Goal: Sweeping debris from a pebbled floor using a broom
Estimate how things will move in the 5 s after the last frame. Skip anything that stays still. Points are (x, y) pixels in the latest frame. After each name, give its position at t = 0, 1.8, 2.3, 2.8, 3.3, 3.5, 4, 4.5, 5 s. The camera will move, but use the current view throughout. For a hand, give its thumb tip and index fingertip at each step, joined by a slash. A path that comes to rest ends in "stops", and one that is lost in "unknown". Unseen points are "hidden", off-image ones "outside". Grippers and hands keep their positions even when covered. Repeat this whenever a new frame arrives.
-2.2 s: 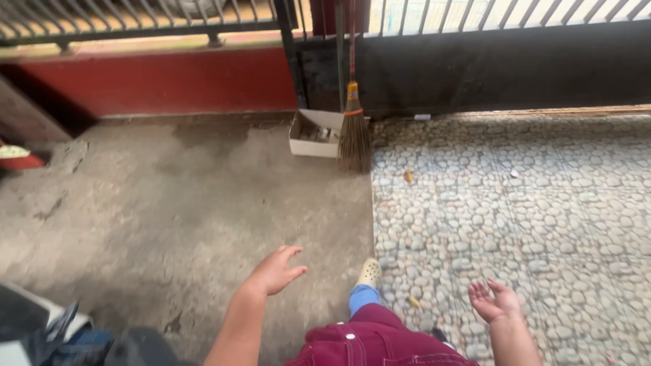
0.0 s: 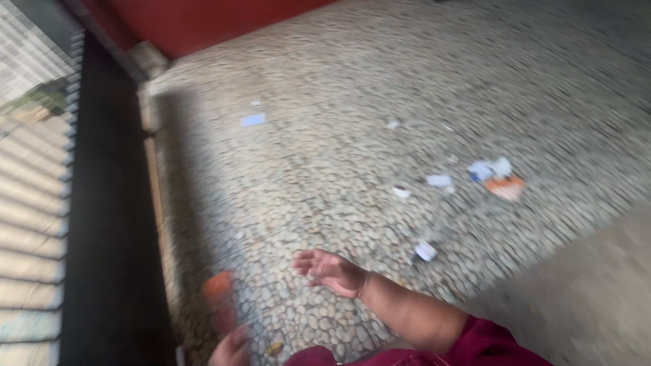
stick broom with red handle: hidden (483, 348) (516, 257) outside outside outside outside outside outside
right hand: (313, 274)/(300, 259) outside (562, 287)/(558, 293) outside outside outside outside outside outside

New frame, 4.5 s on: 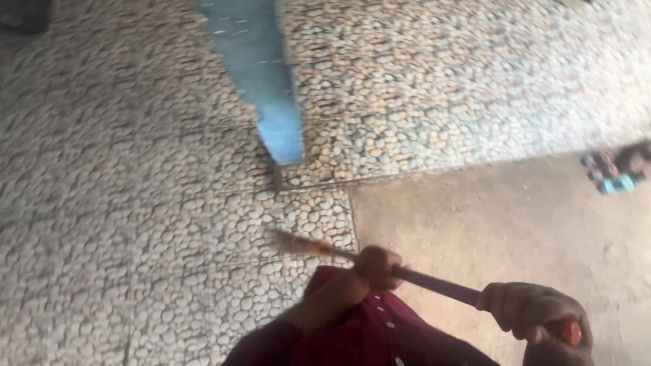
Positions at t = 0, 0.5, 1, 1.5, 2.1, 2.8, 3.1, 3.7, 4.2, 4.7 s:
stick broom with red handle: (376, 264) (467, 214) (440, 81) (389, 16) (441, 91) (440, 171) (414, 191) (320, 249) (286, 319) (244, 232)
left hand: (407, 267)/(395, 270) (470, 232)/(463, 232) (458, 103)/(445, 111) (391, 43)/(390, 32) (466, 109)/(459, 109) (453, 181)/(445, 182) (430, 193)/(427, 189) (354, 230)/(342, 229) (310, 280)/(311, 280) (280, 192)/(277, 206)
right hand: (528, 327)/(531, 340) outside (533, 138)/(532, 142) (413, 46)/(414, 39) (535, 73)/(528, 71) (604, 127)/(591, 138) (529, 190)/(528, 189) (449, 245)/(435, 235) (351, 258)/(354, 262) (270, 218)/(284, 210)

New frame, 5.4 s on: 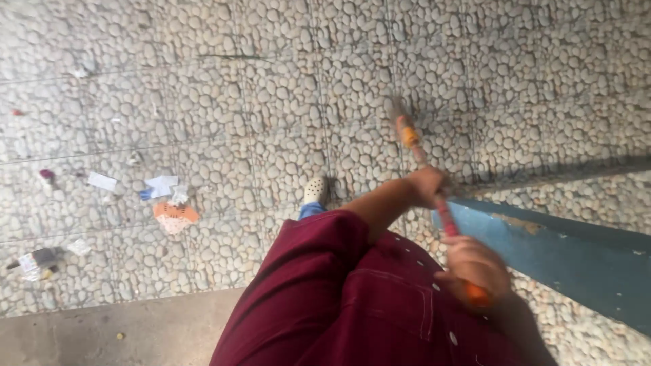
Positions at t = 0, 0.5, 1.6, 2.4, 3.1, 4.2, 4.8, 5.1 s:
stick broom with red handle: (430, 178) (378, 130) (347, 93) (437, 30) outside outside outside outside
left hand: (448, 209)/(438, 198) (410, 164)/(401, 160) (379, 126)/(371, 124) (456, 77)/(434, 79) (484, 19)/(472, 22) (328, 2)/(318, 13) outside outside/(355, 5)
right hand: (447, 278)/(457, 282) (463, 222)/(460, 225) (378, 111)/(393, 119) (497, 17)/(503, 32) outside outside outside outside

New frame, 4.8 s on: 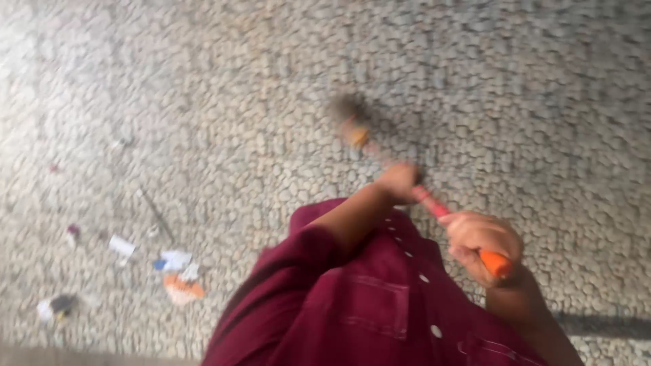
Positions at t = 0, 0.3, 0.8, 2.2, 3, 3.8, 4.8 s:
stick broom with red handle: (399, 177) (385, 186) (587, 173) (466, 33) outside outside outside
left hand: (433, 197)/(415, 188) (403, 200)/(390, 197) (577, 213)/(558, 201) (492, 79)/(479, 80) (437, 12)/(426, 13) outside outside
right hand: (442, 250)/(451, 247) (516, 234)/(493, 236) (641, 235)/outside (486, 88)/(502, 85) (413, 17)/(430, 4) outside outside

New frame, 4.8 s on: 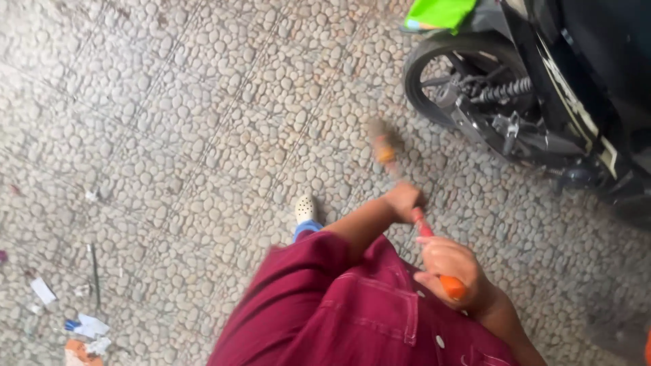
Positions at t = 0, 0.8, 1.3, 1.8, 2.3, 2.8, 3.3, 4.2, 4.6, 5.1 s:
stick broom with red handle: (406, 196) (310, 108) (265, 96) (327, 34) outside outside outside outside outside outside
left hand: (426, 221)/(414, 211) (363, 137)/(353, 131) (317, 109)/(302, 110) (370, 54)/(353, 68) (415, 10)/(408, 6) (321, 8)/(316, 14) outside outside outside outside
right hand: (417, 272)/(437, 281) (296, 163)/(315, 165) (345, 92)/(333, 86) outside/(400, 1) outside outside outside outside outside outside

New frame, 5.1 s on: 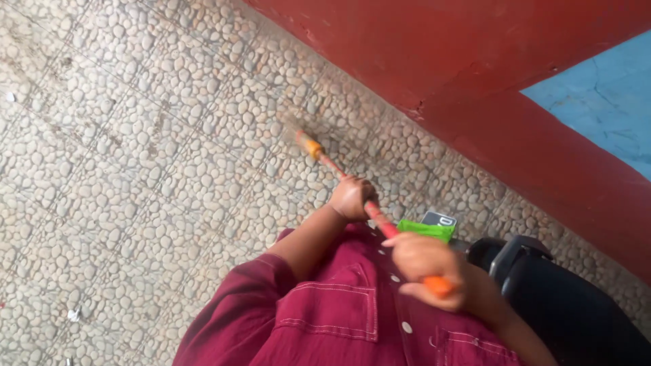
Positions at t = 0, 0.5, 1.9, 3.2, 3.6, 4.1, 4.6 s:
stick broom with red handle: (352, 190) (328, 176) (290, 277) (262, 343) outside outside outside
left hand: (378, 206)/(371, 203) (360, 176)/(351, 179) (298, 226)/(301, 227) (244, 298)/(252, 294) (266, 324)/(270, 325) (186, 316)/(190, 315) (214, 314)/(218, 318)
right hand: (399, 285)/(420, 284) (332, 258)/(352, 253) (290, 263)/(296, 249) (273, 339)/(266, 342) outside (169, 361)/(166, 364) outside

